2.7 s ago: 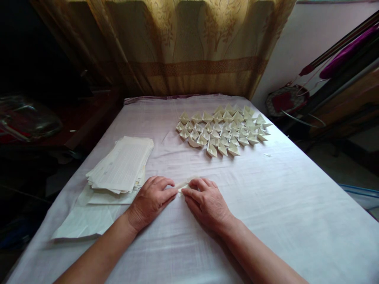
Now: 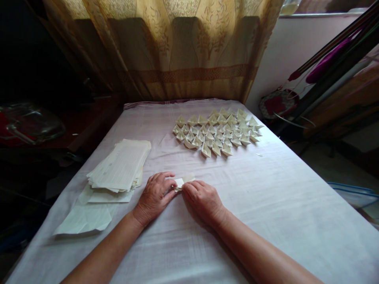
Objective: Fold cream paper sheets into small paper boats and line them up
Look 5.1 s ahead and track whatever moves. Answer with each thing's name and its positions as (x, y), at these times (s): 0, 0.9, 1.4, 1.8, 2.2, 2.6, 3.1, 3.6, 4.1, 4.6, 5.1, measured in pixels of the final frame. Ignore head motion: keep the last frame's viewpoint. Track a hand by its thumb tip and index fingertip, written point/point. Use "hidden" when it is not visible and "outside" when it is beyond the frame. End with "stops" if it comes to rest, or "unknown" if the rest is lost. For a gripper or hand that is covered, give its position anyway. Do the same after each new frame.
small folded cream paper: (182, 183) (182, 182) (182, 182) (185, 185) (185, 185) (186, 188) (188, 187) (188, 188) (186, 188) stops
left hand: (175, 190)/(175, 188) (172, 189)/(174, 188) (169, 188)/(174, 187) (169, 187)/(173, 178) (171, 187)/(176, 184) (172, 190)/(180, 190) (179, 190)/(187, 188) (176, 193)/(186, 190) (174, 197)/(179, 195) (184, 198)/(181, 193) (180, 191)/(181, 192)
right hand: (187, 188)/(186, 193) (183, 198)/(180, 195) (182, 198)/(181, 197) (201, 187)/(195, 185) (191, 191)/(189, 189) (187, 193)/(190, 190) (191, 192)/(191, 192) (194, 189)/(191, 182) (194, 190)/(191, 185) (190, 197)/(191, 188) (189, 192)/(193, 192)

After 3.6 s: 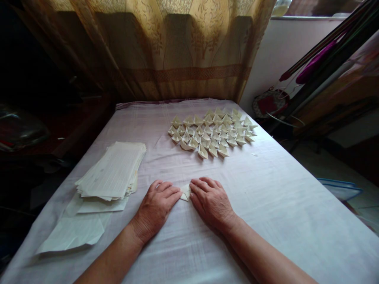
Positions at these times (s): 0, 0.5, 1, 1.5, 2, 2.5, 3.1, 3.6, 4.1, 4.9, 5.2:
small folded cream paper: (185, 192) (183, 193) (184, 196) (183, 195) (185, 185) (190, 185) (189, 186) (187, 184) (188, 185) (183, 182) (183, 182)
left hand: (174, 198)/(183, 195) (171, 203)/(176, 200) (182, 204)/(179, 198) (177, 196)/(178, 197) (177, 190)/(180, 179) (183, 193)/(190, 191) (185, 195)/(193, 190) (184, 196)/(194, 188) (184, 196)/(194, 191) (169, 184)/(169, 180) (172, 184)/(174, 181)
right hand: (191, 193)/(188, 186) (192, 194)/(189, 189) (188, 202)/(188, 192) (187, 196)/(190, 196) (193, 188)/(191, 183) (194, 187)/(192, 181) (200, 190)/(194, 185) (201, 197)/(195, 195) (202, 196)/(198, 198) (195, 193)/(190, 193) (195, 194)/(188, 194)

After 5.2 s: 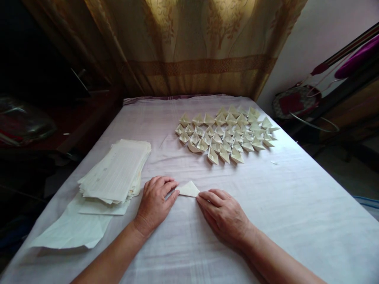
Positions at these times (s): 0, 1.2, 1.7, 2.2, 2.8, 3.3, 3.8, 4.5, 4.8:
left hand: (176, 190)/(178, 186) (172, 195)/(173, 192) (169, 194)/(173, 192) (180, 194)/(177, 207) (175, 197)/(176, 198) (174, 209)/(178, 200) (173, 212)/(179, 202) (176, 200)/(177, 200) (174, 197)/(174, 202)
right hand: (202, 206)/(194, 204) (201, 205)/(195, 204) (200, 200)/(198, 204) (199, 202)/(195, 201) (197, 203)/(195, 204) (198, 207)/(194, 207) (201, 212)/(197, 212) (198, 199)/(194, 199) (197, 199)/(195, 199)

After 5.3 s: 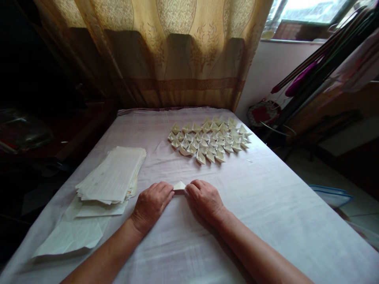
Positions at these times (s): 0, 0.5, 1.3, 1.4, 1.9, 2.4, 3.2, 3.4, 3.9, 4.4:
small folded cream paper: (179, 186) (179, 183) (180, 183) (180, 183) (179, 185) (177, 185) (177, 189) (176, 189) (172, 190) (172, 189)
left hand: (172, 192)/(172, 190) (170, 184)/(172, 184) (173, 188)/(173, 186) (173, 189)/(173, 186) (170, 187)/(171, 190) (169, 186)/(172, 189) (170, 189)/(174, 182) (168, 187)/(174, 181) (173, 185)/(172, 181) (176, 190)/(172, 181)
right hand: (189, 190)/(189, 193) (189, 184)/(186, 184) (190, 184)/(187, 183) (189, 183)/(186, 184) (186, 186)/(183, 183) (185, 188)/(180, 182) (186, 189)/(178, 182) (186, 190)/(177, 184) (184, 192)/(175, 189) (186, 187)/(180, 181)

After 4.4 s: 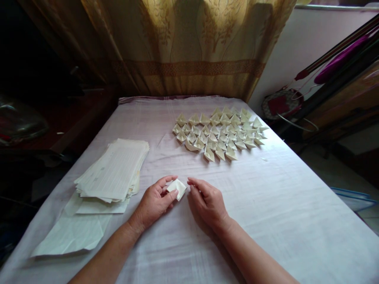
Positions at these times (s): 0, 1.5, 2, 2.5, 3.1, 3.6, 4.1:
left hand: (181, 191)/(177, 178) (184, 197)/(184, 186) (184, 196)/(184, 186) (184, 195)/(181, 184) (179, 187)/(177, 192) (183, 203)/(187, 196) (182, 205)/(186, 194)
right hand: (193, 187)/(186, 180) (187, 191)/(188, 201) (190, 189)/(188, 197) (189, 188)/(187, 195) (189, 187)/(185, 184) (191, 185)/(189, 189) (186, 189)/(181, 182)

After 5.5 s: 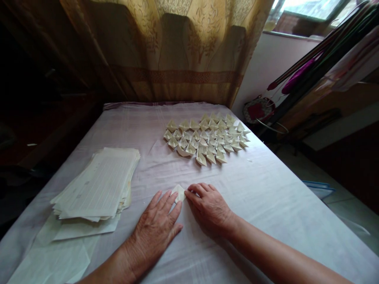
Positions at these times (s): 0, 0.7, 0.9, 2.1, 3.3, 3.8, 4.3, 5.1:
left hand: (184, 223)/(182, 203) (182, 222)/(183, 204) (179, 221)/(183, 202) (174, 221)/(175, 198) (177, 218)/(180, 202) (176, 216)/(180, 202) (174, 214)/(179, 202) (164, 216)/(177, 204)
right hand: (191, 199)/(185, 196) (189, 195)/(180, 188) (192, 198)/(183, 193) (190, 199)/(183, 196) (181, 198)/(178, 190) (193, 190)/(185, 183) (190, 203)/(183, 198) (186, 205)/(178, 197)

